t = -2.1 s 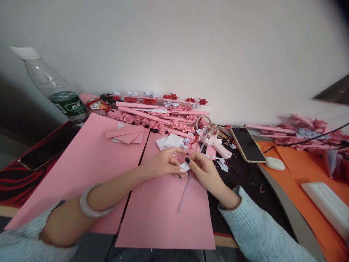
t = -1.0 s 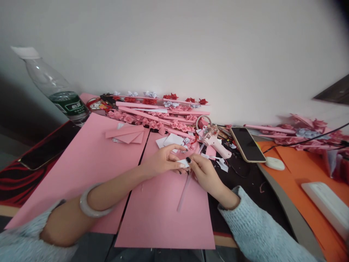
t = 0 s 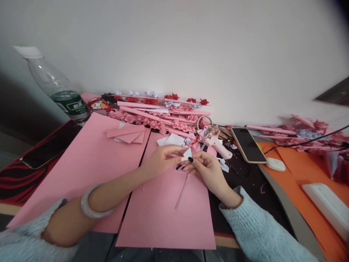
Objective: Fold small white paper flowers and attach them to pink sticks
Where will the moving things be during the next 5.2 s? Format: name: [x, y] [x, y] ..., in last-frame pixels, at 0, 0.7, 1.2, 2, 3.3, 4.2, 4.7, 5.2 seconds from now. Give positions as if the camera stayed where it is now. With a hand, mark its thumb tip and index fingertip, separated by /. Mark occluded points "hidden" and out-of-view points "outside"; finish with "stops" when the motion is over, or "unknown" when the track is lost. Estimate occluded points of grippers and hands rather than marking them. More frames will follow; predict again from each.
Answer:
left hand: [184, 158]/[187, 153] [187, 161]/[189, 164] [185, 160]/[187, 164] [185, 161]/[186, 165] [186, 162]/[185, 165] [187, 161]/[189, 161] stops
right hand: [191, 158]/[191, 160] [194, 159]/[186, 157] [194, 164]/[183, 157] [197, 165]/[184, 157] [194, 160]/[187, 154] stops

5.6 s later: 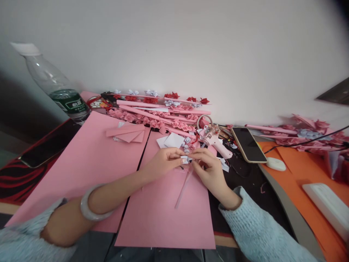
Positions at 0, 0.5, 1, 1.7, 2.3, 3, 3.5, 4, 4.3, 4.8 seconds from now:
small folded white paper flower: [185, 159] [185, 159] [184, 157] [183, 157] [186, 163] [187, 168] [187, 167] [186, 161] stops
left hand: [187, 160]/[189, 157] [187, 160]/[188, 156] [184, 155]/[187, 153] [186, 157]/[189, 152] [186, 163]/[190, 153] [188, 168]/[190, 158] [188, 166]/[189, 157] [184, 160]/[188, 156] [185, 162]/[189, 155] [183, 163]/[189, 155]
right hand: [194, 160]/[187, 157] [194, 160]/[187, 157] [194, 165]/[185, 156] [194, 166]/[184, 154] [194, 160]/[192, 160] [190, 163]/[195, 174] [191, 163]/[195, 172] [192, 165]/[195, 171] stops

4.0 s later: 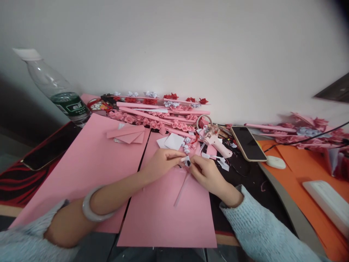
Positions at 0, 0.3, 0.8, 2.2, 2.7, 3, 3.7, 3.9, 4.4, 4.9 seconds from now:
left hand: [184, 160]/[188, 156] [185, 162]/[189, 155] [183, 163]/[189, 155] [186, 155]/[186, 171] [189, 161]/[184, 174] [190, 163]/[183, 175] [191, 170]/[188, 178] [191, 170]/[188, 179] [189, 164]/[187, 177] [189, 166]/[189, 179]

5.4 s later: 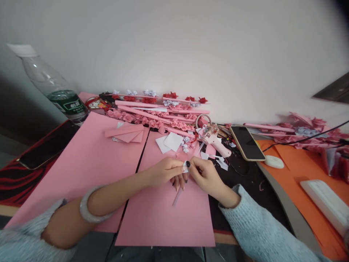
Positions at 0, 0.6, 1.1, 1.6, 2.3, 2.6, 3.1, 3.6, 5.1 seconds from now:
small folded white paper flower: [185, 167] [185, 166] [186, 160] [185, 159] [184, 159] [185, 159] [185, 158] [184, 162] [185, 166]
left hand: [188, 167]/[186, 180] [182, 172]/[177, 177] [184, 160]/[183, 168] [183, 160]/[183, 171] [181, 159]/[182, 170] [181, 160]/[183, 169] [184, 160]/[187, 165] [185, 162]/[190, 165] [188, 165]/[189, 173]
right hand: [189, 165]/[195, 175] [187, 168]/[190, 174] [191, 162]/[193, 173] [191, 162]/[187, 155] [193, 163]/[186, 155] [193, 163]/[186, 155] [194, 159]/[186, 155] [192, 160]/[186, 158] [189, 163]/[192, 171]

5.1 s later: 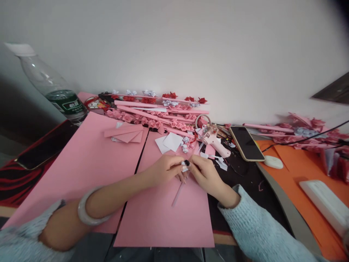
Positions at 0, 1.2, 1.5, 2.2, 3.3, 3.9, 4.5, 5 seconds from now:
small folded white paper flower: [184, 166] [185, 165] [184, 166] [184, 165] [187, 155] [184, 159] [184, 159] [189, 157]
left hand: [187, 166]/[188, 173] [182, 160]/[190, 159] [181, 159]/[189, 161] [176, 149]/[180, 151] [182, 156]/[180, 161] [180, 163]/[182, 161] [180, 159]/[182, 155] [184, 160]/[187, 154]

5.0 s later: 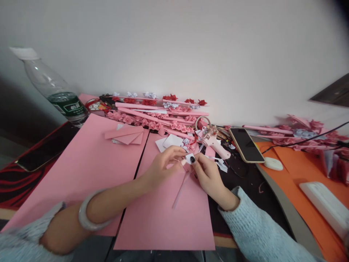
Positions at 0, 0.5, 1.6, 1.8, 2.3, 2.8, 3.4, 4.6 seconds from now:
small folded white paper flower: [189, 159] [185, 165] stops
left hand: [185, 162]/[187, 156] [185, 161]/[182, 178] [186, 163]/[180, 179] [188, 166]/[185, 177] [187, 163]/[187, 175] [186, 160]/[189, 169] stops
right hand: [193, 161]/[193, 169] [188, 165]/[191, 174] [190, 164]/[195, 175] [191, 164]/[194, 175] [191, 163]/[196, 174] [188, 165]/[188, 162] [192, 160]/[194, 164] [191, 161]/[192, 161]

